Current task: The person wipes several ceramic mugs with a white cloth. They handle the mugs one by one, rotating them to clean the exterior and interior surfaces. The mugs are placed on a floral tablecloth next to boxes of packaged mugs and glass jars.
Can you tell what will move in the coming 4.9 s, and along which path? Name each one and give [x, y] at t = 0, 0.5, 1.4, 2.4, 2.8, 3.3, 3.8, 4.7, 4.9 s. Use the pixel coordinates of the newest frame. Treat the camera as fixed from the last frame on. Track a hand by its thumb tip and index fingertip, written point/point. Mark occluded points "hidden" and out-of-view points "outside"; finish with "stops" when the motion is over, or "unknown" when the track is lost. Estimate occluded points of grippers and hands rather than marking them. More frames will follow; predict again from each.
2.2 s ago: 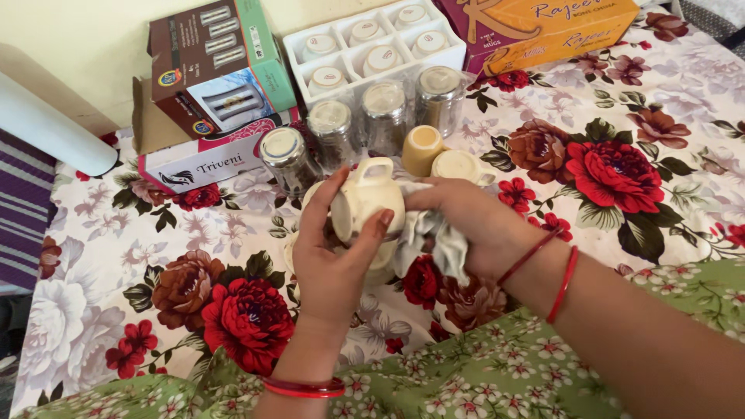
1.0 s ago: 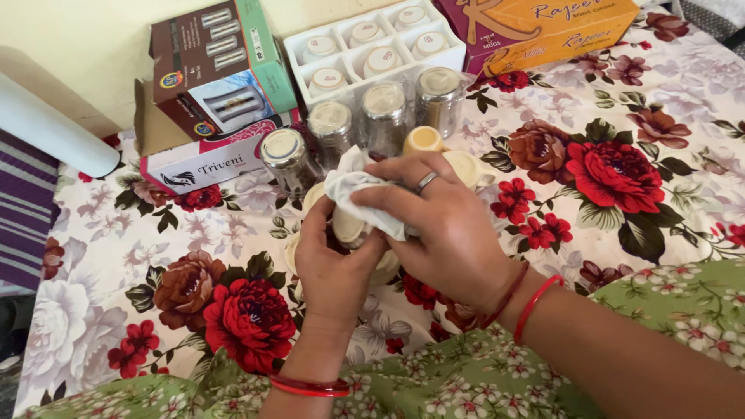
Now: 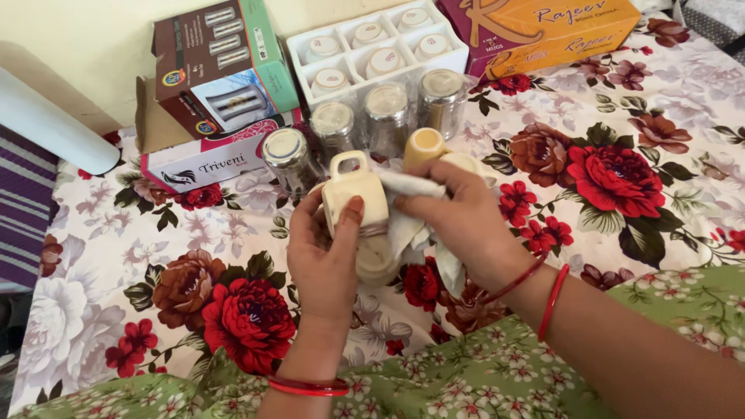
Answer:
cream mug with brown pattern: [355, 198] [358, 207] [341, 200] [357, 212] [359, 205] [352, 202] [339, 202] [332, 194] [331, 193]
white cloth: [419, 221] [393, 239] [429, 206] [389, 214] [375, 235] [374, 231] [361, 209] [417, 250] [407, 225]
left hand: [352, 205]/[332, 185] [336, 196]/[360, 204] [360, 205]/[340, 192] [390, 231]/[342, 182] [388, 230]/[334, 186] [383, 227]/[332, 185] [353, 214]/[337, 195] [295, 199]/[326, 190] [321, 199]/[335, 193]
right hand: [404, 203]/[400, 185] [400, 243]/[376, 238] [421, 185]/[410, 167] [404, 224]/[388, 211] [399, 249]/[373, 237] [393, 250]/[371, 232] [386, 240]/[364, 215] [396, 223]/[385, 213] [399, 207]/[388, 187]

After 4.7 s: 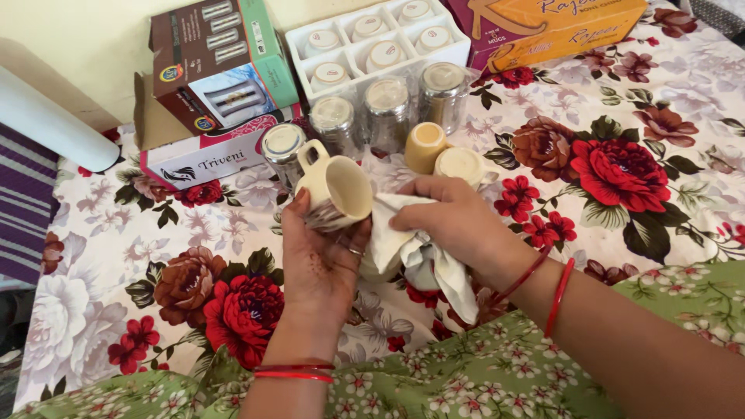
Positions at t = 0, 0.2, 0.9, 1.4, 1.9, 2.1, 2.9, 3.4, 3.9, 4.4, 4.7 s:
cream mug with brown pattern: [334, 191] [333, 189] [374, 205] [377, 209] [383, 191] [368, 198] [352, 187] [359, 209] [372, 196] [341, 198] [371, 204]
white cloth: [419, 247] [409, 222] [413, 194] [406, 210] [437, 226] [411, 213] [429, 208] [379, 214] [437, 236] [390, 208] [416, 200]
left hand: [297, 196]/[327, 186] [323, 196]/[337, 189] [344, 192]/[368, 207] [349, 195]/[376, 210] [371, 211]/[362, 181] [338, 194]/[371, 201] [331, 198]/[342, 186] [326, 192]/[367, 202] [349, 205]/[353, 186] [322, 193]/[347, 191] [342, 196]/[370, 198]
right hand: [398, 220]/[388, 210] [401, 203]/[391, 184] [403, 202]/[408, 175] [413, 211]/[396, 196] [427, 177]/[401, 173] [400, 223]/[380, 208] [430, 168]/[404, 173] [404, 228]/[374, 228] [410, 205]/[386, 191] [401, 221]/[365, 207] [411, 224]/[387, 219]

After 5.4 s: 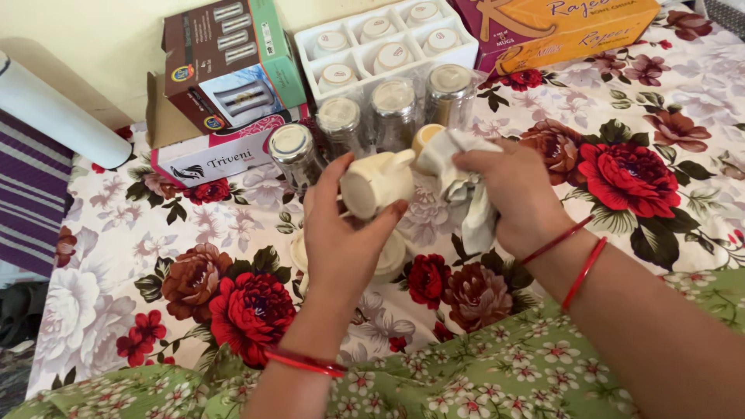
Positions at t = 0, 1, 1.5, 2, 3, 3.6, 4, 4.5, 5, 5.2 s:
cream mug with brown pattern: [376, 184] [424, 155] [406, 156] [388, 156] stops
yellow mug: [428, 140] [428, 140] [428, 140] [439, 138] [423, 108] [384, 202] [381, 214] [381, 204] [379, 197] [400, 191]
white cloth: [463, 186] [478, 175] [485, 161] [485, 161] [493, 132] [413, 172] [387, 181] [408, 205] [438, 225] [445, 212]
left hand: [402, 204]/[354, 155] [425, 184]/[404, 144] [445, 155]/[439, 121] [442, 151]/[442, 111] [441, 119]/[423, 68] [352, 174]/[387, 185] [352, 179]/[385, 202] [349, 173]/[373, 163] [370, 179]/[363, 150] [402, 199]/[377, 150]
right hand: [461, 156]/[456, 147] [479, 149]/[478, 135] [488, 138]/[488, 126] [489, 135]/[491, 123] [507, 112]/[511, 93] [406, 188]/[395, 166] [422, 221]/[391, 209] [396, 216]/[373, 191] [407, 201]/[385, 183] [441, 164]/[411, 173]

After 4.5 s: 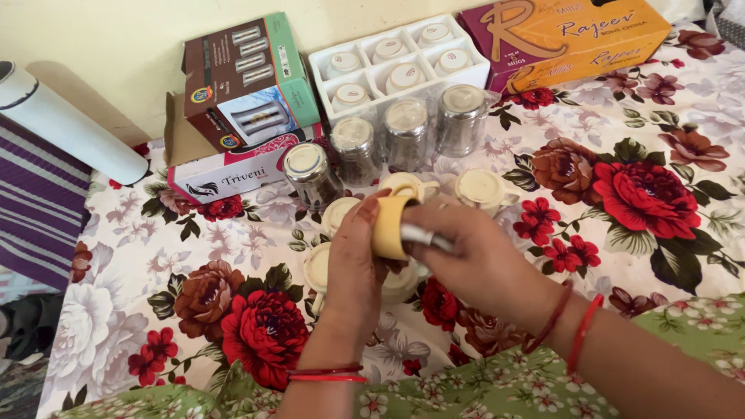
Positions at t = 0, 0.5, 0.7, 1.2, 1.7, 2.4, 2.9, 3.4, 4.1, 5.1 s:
yellow mug: [393, 226] [393, 219] [414, 213] [393, 231] [394, 221] [415, 233] [398, 231] [392, 237] [374, 213] [379, 206]
white cloth: [424, 237] [454, 255] [461, 241] [423, 245] [456, 241] [443, 186] [425, 207] [414, 207] [415, 209] [413, 227]
left hand: [365, 204]/[388, 192] [386, 211]/[379, 180] [418, 231]/[393, 181] [365, 201]/[391, 216] [376, 207]/[384, 205] [393, 207]/[400, 221] [348, 213]/[397, 220] [340, 206]/[386, 232] [329, 204]/[373, 213] [352, 202]/[384, 204]
right hand: [412, 249]/[388, 223] [422, 231]/[400, 212] [456, 193]/[426, 201] [425, 249]/[405, 244] [444, 200]/[422, 207] [428, 194]/[431, 164] [410, 220]/[424, 190] [405, 217]/[408, 186] [420, 243]/[401, 190] [422, 242]/[400, 212]

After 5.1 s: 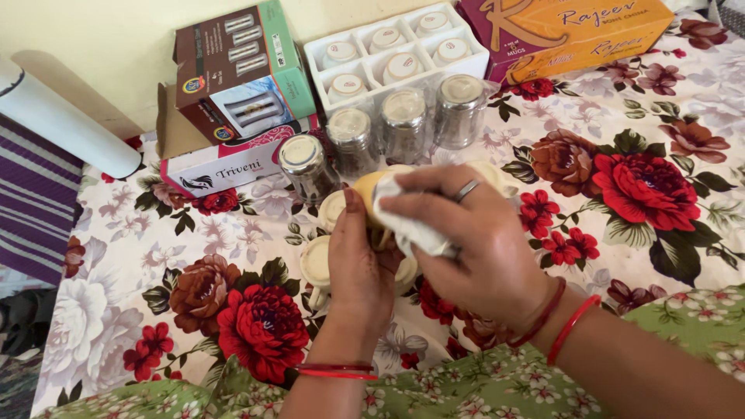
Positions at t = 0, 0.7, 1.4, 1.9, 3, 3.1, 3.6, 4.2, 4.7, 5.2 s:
yellow mug: [372, 198] [381, 230] [408, 214] [362, 199] [371, 197] [371, 197] [377, 209] [384, 224] [384, 193] [379, 216]
white cloth: [407, 219] [393, 201] [446, 213] [440, 261] [402, 224] [410, 216] [372, 204] [403, 206] [444, 263] [409, 200]
left hand: [345, 194]/[378, 196] [330, 201]/[388, 190] [377, 195]/[401, 203] [306, 203]/[349, 180] [347, 190]/[382, 192] [343, 193]/[377, 194] [322, 205]/[375, 181] [341, 196]/[395, 206] [331, 192]/[372, 190] [343, 197]/[387, 184]
right hand: [416, 233]/[393, 203] [412, 227]/[395, 178] [436, 179]/[422, 178] [414, 214]/[400, 219] [418, 241]/[418, 221] [421, 230]/[424, 209] [395, 232]/[371, 193] [400, 220]/[392, 183] [433, 184]/[400, 194] [430, 223]/[421, 197]

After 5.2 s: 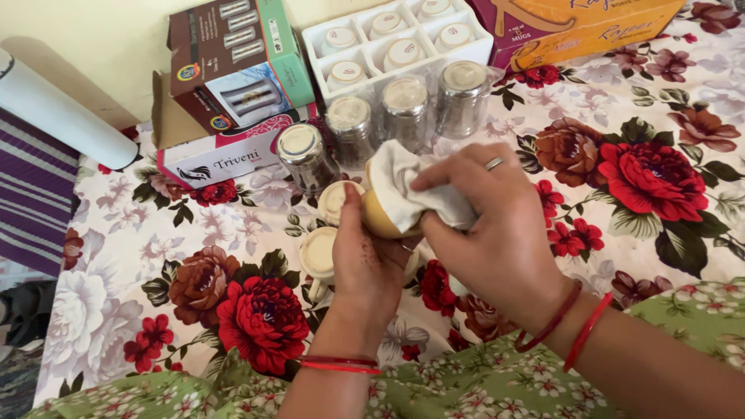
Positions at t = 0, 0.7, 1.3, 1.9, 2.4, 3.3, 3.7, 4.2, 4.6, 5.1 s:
yellow mug: [382, 207] [387, 218] [418, 208] [390, 226] [404, 207] [396, 201] [395, 209] [396, 197] [425, 210] [397, 201]
white cloth: [412, 190] [395, 193] [479, 213] [403, 228] [470, 230] [472, 219] [408, 170] [475, 189] [478, 209] [467, 229]
left hand: [345, 187]/[389, 174] [359, 182]/[393, 217] [425, 207]/[403, 179] [365, 190]/[396, 220] [388, 194]/[390, 181] [397, 190]/[384, 176] [418, 210]/[395, 185] [416, 204]/[379, 174] [452, 228]/[412, 181] [388, 185]/[389, 185]
right hand: [434, 214]/[425, 187] [447, 235]/[406, 220] [464, 178]/[448, 185] [435, 250]/[409, 246] [455, 195]/[430, 193] [467, 187]/[448, 200] [427, 199]/[419, 162] [476, 151]/[462, 140] [466, 178]/[464, 173] [438, 197]/[422, 182]

